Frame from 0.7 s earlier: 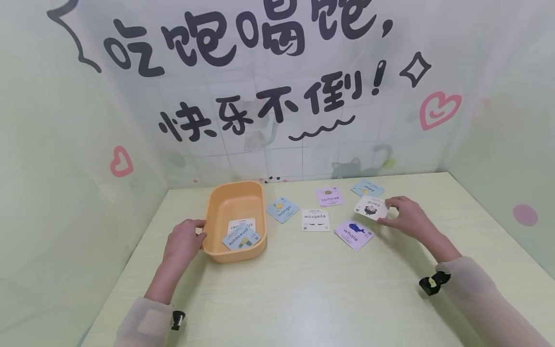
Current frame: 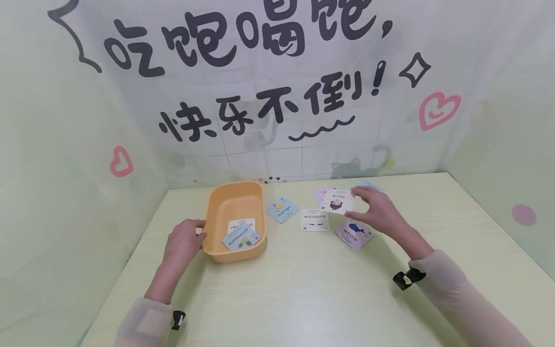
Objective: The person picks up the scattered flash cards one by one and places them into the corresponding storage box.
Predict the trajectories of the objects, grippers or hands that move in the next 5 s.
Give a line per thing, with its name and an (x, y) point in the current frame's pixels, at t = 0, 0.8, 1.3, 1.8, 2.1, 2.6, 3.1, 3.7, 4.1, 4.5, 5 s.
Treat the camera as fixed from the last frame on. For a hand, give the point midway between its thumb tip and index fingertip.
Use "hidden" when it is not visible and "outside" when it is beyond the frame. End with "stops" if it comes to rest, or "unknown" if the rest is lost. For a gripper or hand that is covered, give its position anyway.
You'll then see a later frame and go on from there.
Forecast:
white face flash card: (337, 201) (289, 205) (264, 215) (247, 228) (243, 232) (252, 237) (244, 237) stops
right hand: (341, 203) (294, 203) (268, 213) (251, 223) (246, 227) (246, 228) (254, 227) (267, 224) (280, 222) (291, 222) (308, 221)

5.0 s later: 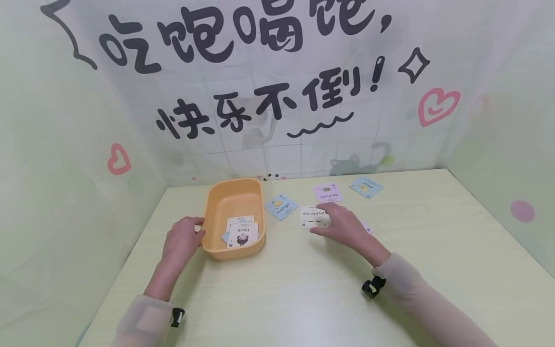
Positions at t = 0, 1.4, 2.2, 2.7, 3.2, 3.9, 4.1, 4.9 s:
purple whale flash card: (367, 228) (350, 229) (350, 229) (348, 228) (342, 223) (321, 209) (313, 207) (280, 203)
right hand: (307, 218) (346, 223) (348, 241) (349, 238) (341, 229) (321, 213) (313, 210) (281, 207)

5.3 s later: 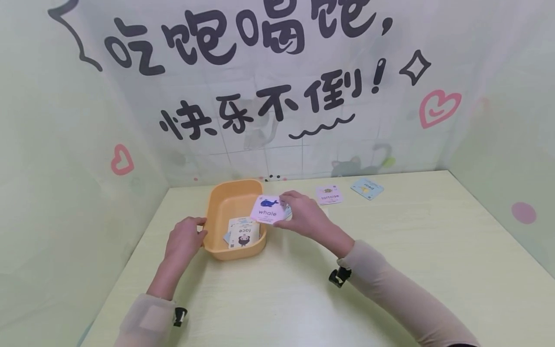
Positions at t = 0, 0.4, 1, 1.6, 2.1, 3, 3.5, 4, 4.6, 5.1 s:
purple whale flash card: (268, 209) (253, 218) (235, 229) (235, 234) (242, 234) stops
right hand: (269, 212) (254, 220) (237, 230) (234, 233) (237, 232) (249, 226) (265, 215) (285, 208) (302, 207) (309, 211)

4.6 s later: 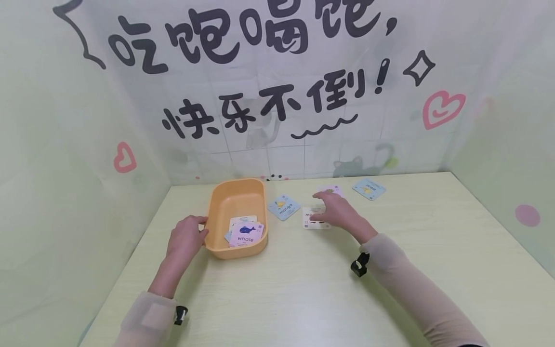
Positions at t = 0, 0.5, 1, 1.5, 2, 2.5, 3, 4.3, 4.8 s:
white eyebrow flash card: (315, 218) (315, 218) (315, 218) (315, 218) (314, 218) (309, 211) (299, 205) (254, 212) (242, 225)
right hand: (304, 207) (311, 211) (314, 216) (316, 217) (315, 218) (310, 213) (301, 206) (257, 212) (243, 222)

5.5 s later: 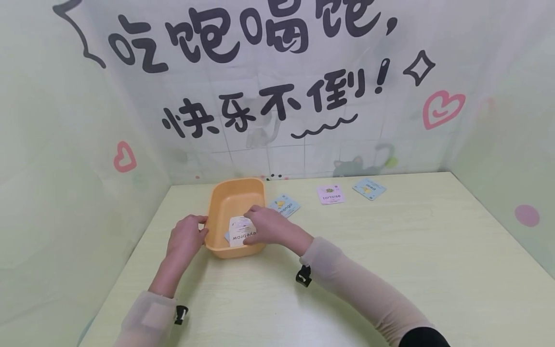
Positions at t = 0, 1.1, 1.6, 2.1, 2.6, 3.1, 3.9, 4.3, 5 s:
right hand: (237, 228) (250, 216) (265, 208) (283, 198) (306, 186) (334, 173) (361, 178) (365, 187) (365, 191)

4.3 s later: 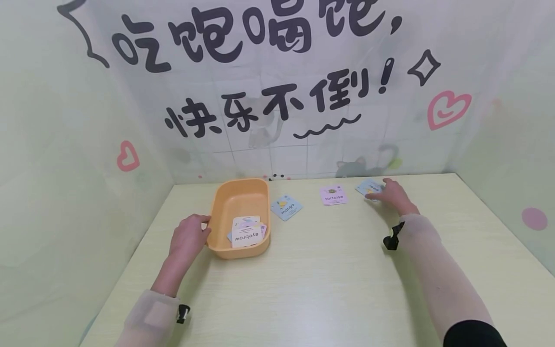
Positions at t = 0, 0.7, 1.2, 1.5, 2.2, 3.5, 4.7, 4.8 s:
blue pear flash card: (370, 189) (369, 190) (367, 188) (356, 184) (334, 183) (253, 215) (249, 236) (249, 236)
right hand: (368, 188) (368, 192) (364, 189) (356, 186) (334, 185) (254, 214) (262, 213) (265, 211)

